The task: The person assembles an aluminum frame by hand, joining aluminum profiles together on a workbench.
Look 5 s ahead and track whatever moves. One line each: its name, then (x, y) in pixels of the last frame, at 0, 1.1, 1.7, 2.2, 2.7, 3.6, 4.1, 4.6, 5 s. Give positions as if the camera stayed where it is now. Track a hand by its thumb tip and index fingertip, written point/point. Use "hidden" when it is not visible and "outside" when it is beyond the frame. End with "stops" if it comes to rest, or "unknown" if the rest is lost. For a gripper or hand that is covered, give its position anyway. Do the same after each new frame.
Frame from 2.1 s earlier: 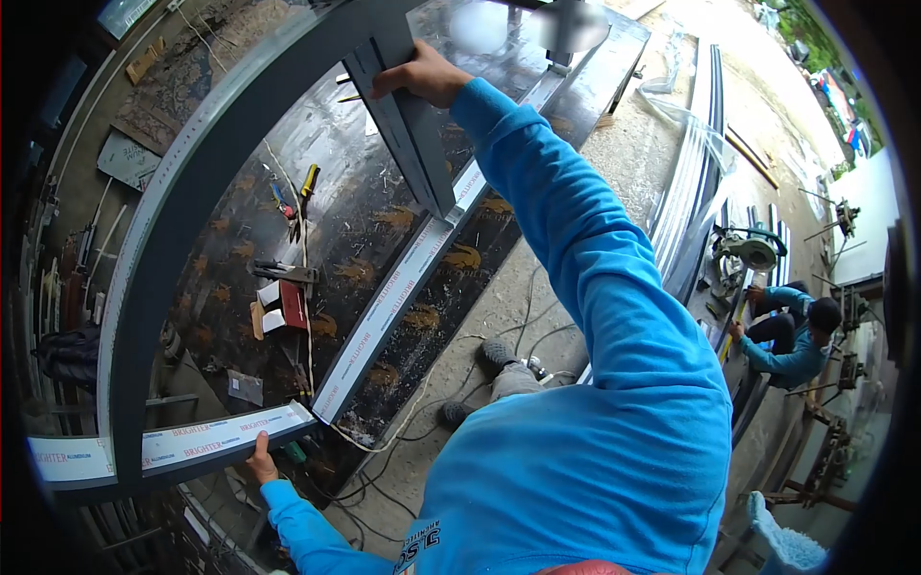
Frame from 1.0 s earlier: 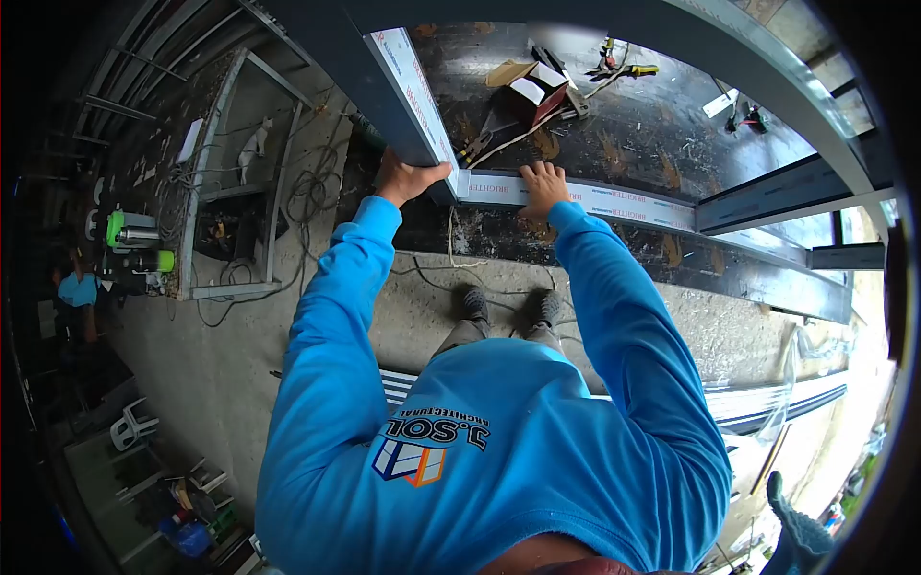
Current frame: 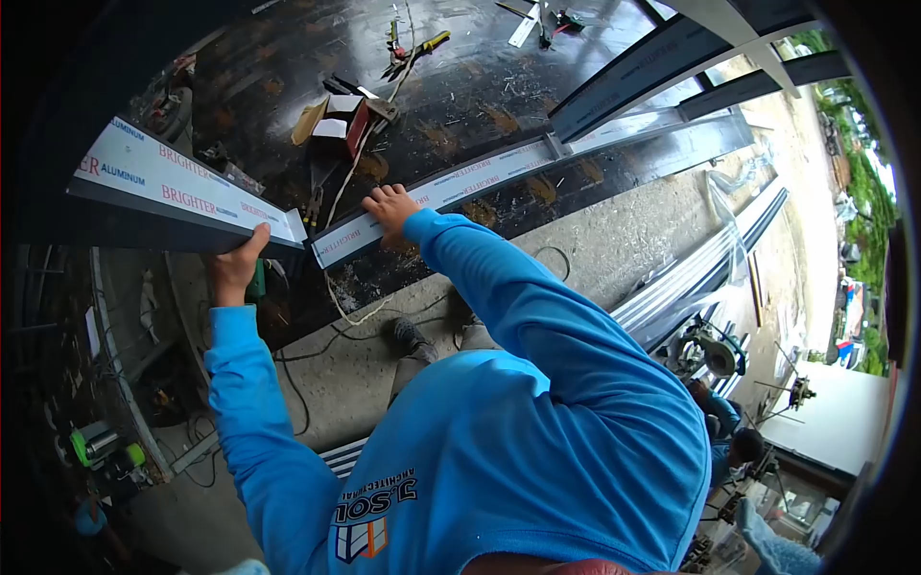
large dark gray aluminum frame: (633, 72) (629, 69) outside (636, 6) (629, 41) (457, 19) (468, 28) (506, 55) (529, 7)
left hand: (264, 225)/(251, 210) (275, 219)/(264, 211) (252, 219)/(239, 203) (186, 208)/(178, 195) (212, 242)/(205, 235) (256, 269)/(236, 257) (263, 262)/(249, 249) (284, 278)/(271, 260) (274, 276)/(259, 255)
right hand: (387, 242)/(368, 206) (395, 247)/(375, 205) (647, 59)/(645, 45) (646, 20)/(647, 5) (650, 55)/(640, 46) (618, 114)/(657, 117) (638, 72)/(663, 68) (670, 85)/(681, 76) (671, 77)/(687, 67)

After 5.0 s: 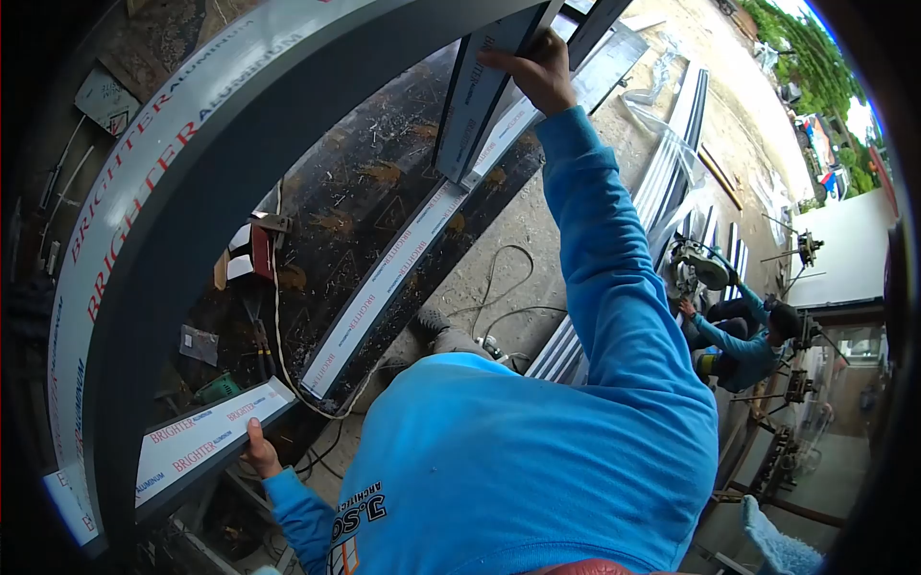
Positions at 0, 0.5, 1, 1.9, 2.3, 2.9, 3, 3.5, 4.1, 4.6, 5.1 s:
large dark gray aluminum frame: (302, 93) (354, 104) (312, 121) (278, 210) (260, 203) (272, 219) (273, 218) (252, 220) (307, 176) (303, 126) (456, 98)
left hand: (251, 422)/(233, 409) (280, 445)/(252, 430) (284, 424)/(257, 413) (282, 425)/(265, 417) (276, 422)/(260, 414) (288, 417)/(269, 411) (292, 418)/(272, 414) (285, 420)/(267, 413) (301, 400)/(283, 393) (326, 394)/(301, 403) (480, 191)/(449, 160)
right hand: (485, 60)/(500, 34) (511, 59)/(527, 25) (486, 68)/(507, 35) (340, 378)/(306, 361) (337, 379)/(300, 363) (338, 374)/(302, 359) (340, 374)/(305, 361) (335, 372)/(298, 358) (345, 361)/(307, 347) (450, 311)/(436, 294) (775, 190)/(773, 196)

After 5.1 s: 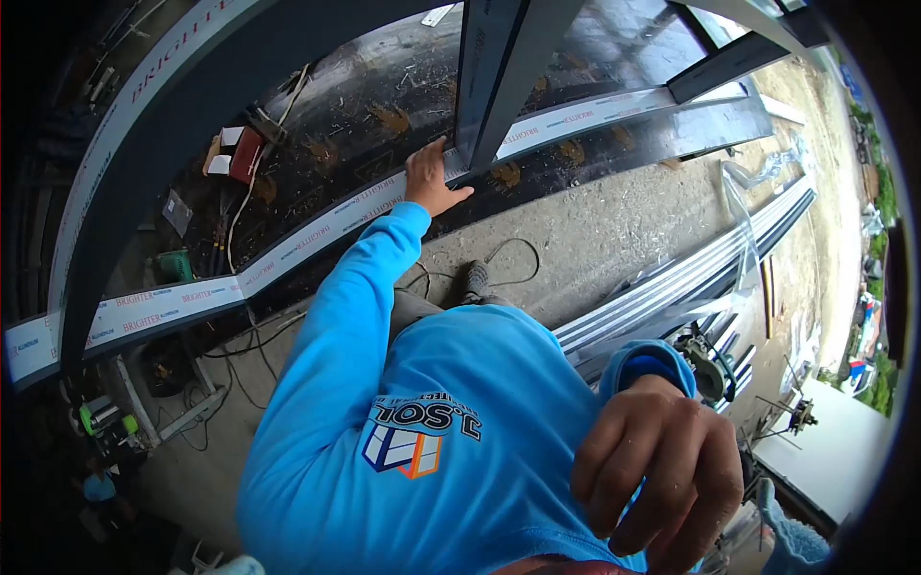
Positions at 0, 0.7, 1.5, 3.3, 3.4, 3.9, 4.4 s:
large dark gray aluminum frame: (489, 72) (530, 22) (418, 63) (482, 40) (503, 38) (500, 56) (494, 41)
left hand: (468, 187)/(445, 139) (483, 170)/(463, 133) (485, 183)/(459, 141) (513, 167)/(492, 139) (514, 166)/(493, 139) (520, 162)/(498, 135) (525, 159)/(500, 132)
right hand: (692, 561)/outside (800, 60)/(761, 28) (780, 8)/outside unknown

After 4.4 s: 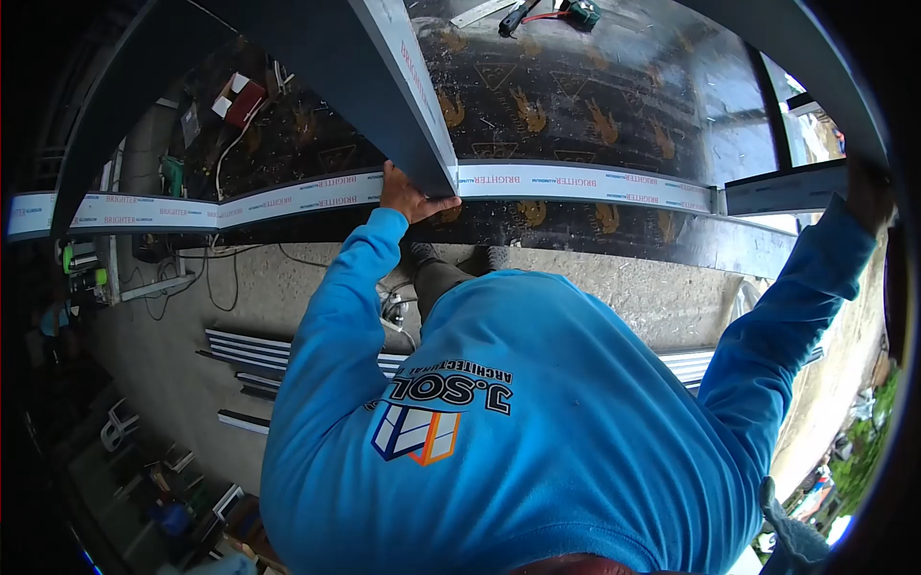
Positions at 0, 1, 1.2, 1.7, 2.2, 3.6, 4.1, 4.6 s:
large dark gray aluminum frame: (381, 86) (428, 78) (437, 79) (452, 85) (489, 85) (403, 96) (569, 145) (760, 56)
left hand: (456, 204)/(446, 166) (484, 206)/(470, 166) (487, 206)/(476, 168) (488, 204)/(478, 165) (482, 206)/(469, 153) (563, 280)/(555, 268) (738, 237)/(748, 195) (726, 222)/(738, 194)

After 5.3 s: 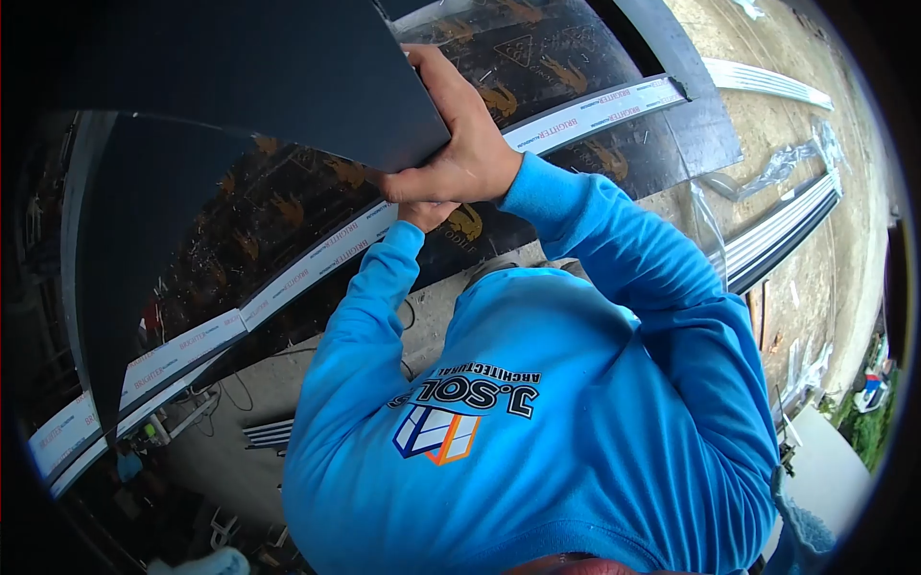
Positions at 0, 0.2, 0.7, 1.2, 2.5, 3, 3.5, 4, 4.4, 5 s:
large dark gray aluminum frame: (187, 165) (173, 190) (448, 85) (460, 108) outside outside outside outside outside outside
left hand: (463, 201)/(449, 162) (466, 198)/(451, 158) (458, 201)/(431, 159) (459, 201)/(430, 167) (488, 194)/(446, 189) (759, 152)/(756, 138) (757, 48)/(751, 39) outside outside outside
right hand: (389, 179)/(385, 62) (390, 177)/(388, 62) (391, 167)/(391, 131) (397, 169)/(401, 125) (695, 356)/(696, 357) (773, 231)/(771, 227) (793, 178)/(789, 178) (745, 34)/(741, 34) outside outside

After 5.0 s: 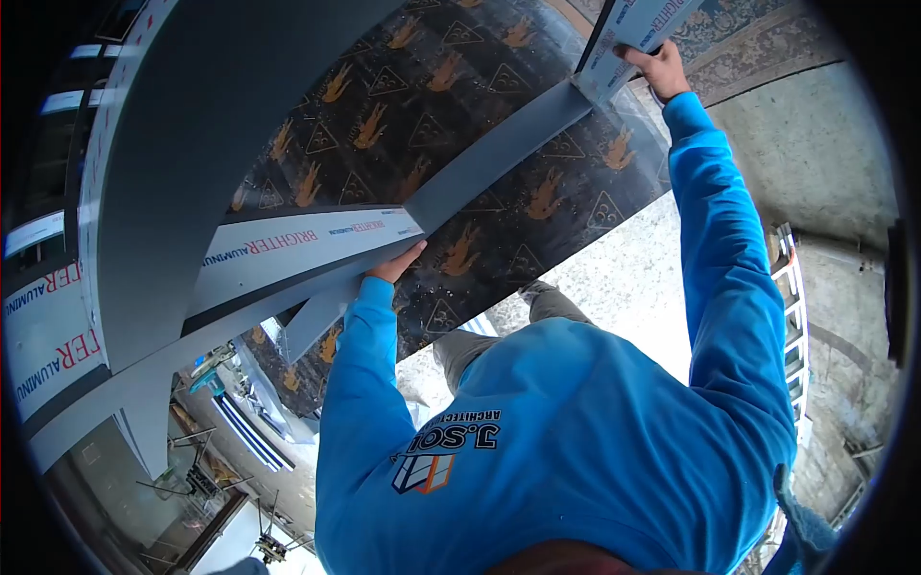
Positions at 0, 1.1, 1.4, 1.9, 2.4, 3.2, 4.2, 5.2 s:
large dark gray aluminum frame: (187, 273) (213, 235) (192, 282) (197, 274) (203, 279) (256, 236) (327, 85) (369, 101)
left hand: (423, 249)/(408, 230) (424, 239)/(409, 222) (421, 246)/(408, 230) (420, 244)/(405, 226) (418, 246)/(401, 228) (418, 249)/(397, 225) (591, 118)/(566, 81) (565, 182)/(546, 160)
right hand: (622, 56)/(618, 40) (617, 60)/(616, 43) (625, 55)/(620, 38) (621, 58)/(618, 41) (620, 58)/(617, 45) (616, 60)/(616, 50) (616, 73)/(614, 51) (618, 81)/(615, 57)

